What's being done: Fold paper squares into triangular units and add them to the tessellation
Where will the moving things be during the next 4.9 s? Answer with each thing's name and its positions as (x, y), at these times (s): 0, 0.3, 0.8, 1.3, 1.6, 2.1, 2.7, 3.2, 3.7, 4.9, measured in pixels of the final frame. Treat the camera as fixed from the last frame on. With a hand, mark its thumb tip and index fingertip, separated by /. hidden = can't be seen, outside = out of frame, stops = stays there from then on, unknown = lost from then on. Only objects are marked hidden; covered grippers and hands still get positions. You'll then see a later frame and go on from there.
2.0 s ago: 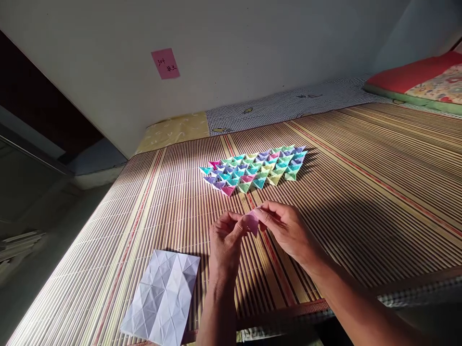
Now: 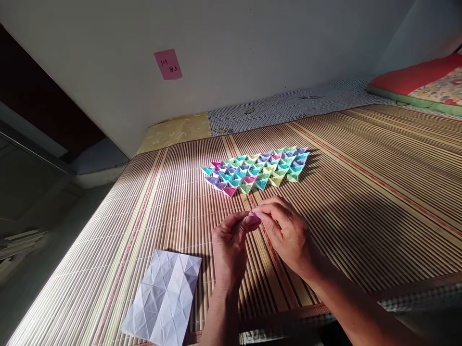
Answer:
pink origami paper boat: (252, 218) (253, 218) (245, 223) (247, 220) (249, 217) (235, 220) (236, 218) (244, 220) (233, 223) (239, 224)
left hand: (253, 215)/(254, 214) (258, 215)/(257, 219) (258, 223)/(250, 223) (247, 218)/(252, 229) (243, 216)/(254, 226) (232, 217)/(231, 222) (234, 216)/(236, 215) (238, 217)/(243, 221) (238, 221)/(233, 213) (236, 216)/(241, 229)
right hand: (261, 210)/(253, 215) (259, 212)/(254, 218) (250, 212)/(250, 220) (247, 208)/(248, 215) (248, 207)/(248, 213) (239, 219)/(236, 217) (234, 221)/(235, 219) (249, 217)/(232, 215) (243, 222)/(224, 216) (239, 215)/(241, 221)

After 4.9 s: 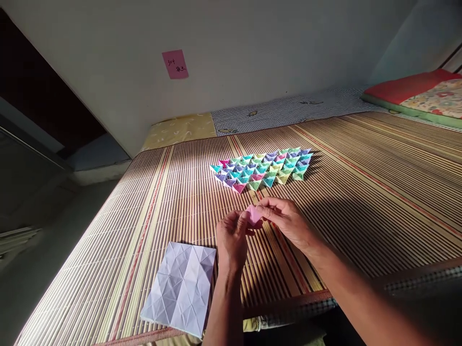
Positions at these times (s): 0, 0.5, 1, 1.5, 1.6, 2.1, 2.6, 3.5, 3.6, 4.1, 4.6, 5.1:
left hand: (252, 207)/(255, 220) (254, 207)/(257, 214) (256, 208)/(257, 209) (256, 215)/(254, 205) (254, 214)/(252, 203) (254, 212)/(253, 211) (253, 208)/(249, 212) (253, 207)/(248, 211) (252, 207)/(248, 210) (256, 209)/(249, 208) (243, 207)/(239, 210) (256, 210)/(253, 207)
right hand: (255, 206)/(254, 214) (262, 203)/(256, 209) (259, 207)/(261, 210) (266, 205)/(258, 203) (263, 211)/(256, 204) (260, 209)/(258, 212) (256, 208)/(259, 215) (255, 209)/(259, 213) (254, 208)/(260, 213) (259, 210)/(261, 214) (248, 218)/(249, 210) (262, 208)/(259, 214)

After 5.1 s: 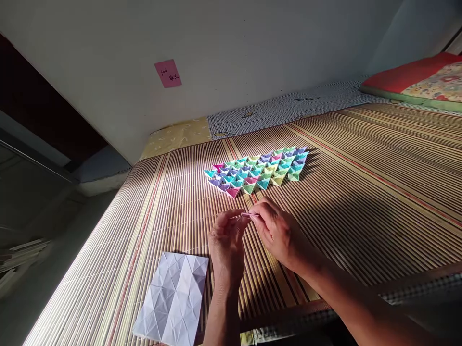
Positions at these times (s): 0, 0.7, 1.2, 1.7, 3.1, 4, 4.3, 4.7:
pink origami paper boat: (249, 215) (242, 212) (242, 214) (241, 215) (240, 220) (243, 219) (242, 220) (245, 224)
left hand: (246, 217)/(244, 214) (240, 218)/(238, 216) (241, 218)/(237, 217) (241, 215)/(235, 213) (244, 218)/(243, 218) (251, 220)/(255, 222) (250, 219)/(252, 226) (244, 217)/(252, 224)

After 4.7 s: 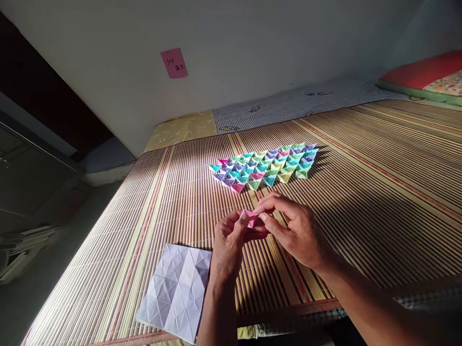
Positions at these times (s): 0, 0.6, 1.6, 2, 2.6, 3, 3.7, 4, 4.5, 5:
pink origami paper boat: (251, 219) (252, 217) (252, 215) (251, 214) (251, 217) (249, 217) (247, 225) (247, 225) (242, 227) (244, 227)
left hand: (250, 211)/(257, 220) (253, 209)/(258, 216) (252, 209)/(255, 211) (249, 210)/(248, 211) (253, 213)/(253, 213) (256, 215)/(255, 216) (243, 213)/(257, 202) (240, 211)/(256, 204) (226, 212)/(245, 202) (230, 210)/(250, 209)
right hand: (265, 213)/(258, 218) (263, 217)/(250, 215) (262, 213)/(256, 218) (259, 216)/(250, 214) (257, 212)/(257, 226) (258, 213)/(257, 225) (249, 216)/(248, 229) (248, 218)/(250, 231) (246, 225)/(244, 221) (253, 223)/(245, 231)

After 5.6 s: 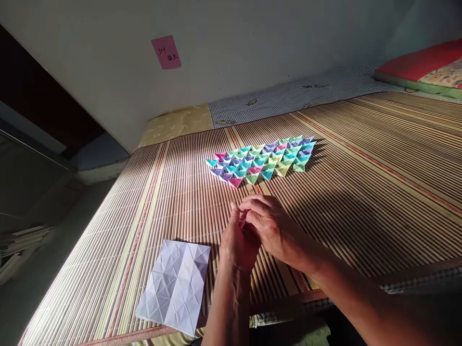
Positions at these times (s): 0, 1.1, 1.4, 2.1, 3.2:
pink origami paper boat: (243, 220) (250, 219) (256, 214) (220, 190) (220, 187)
left hand: (233, 203)/(252, 202) (216, 206)/(235, 202) (204, 211)/(216, 203) (185, 215)/(193, 206) (189, 213)/(199, 205)
right hand: (246, 219)/(238, 225) (262, 213)/(262, 219) (267, 207)/(267, 214) (232, 180)/(229, 186) (223, 173)/(221, 177)

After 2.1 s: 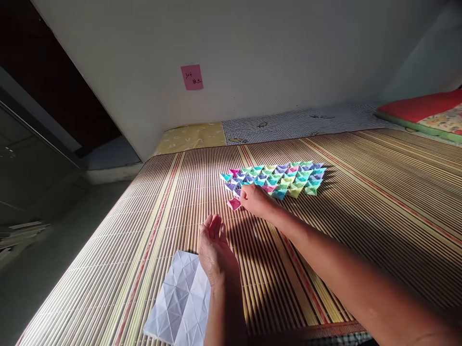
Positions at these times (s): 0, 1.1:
right hand: (246, 196)/(243, 201) (239, 188)/(236, 192)

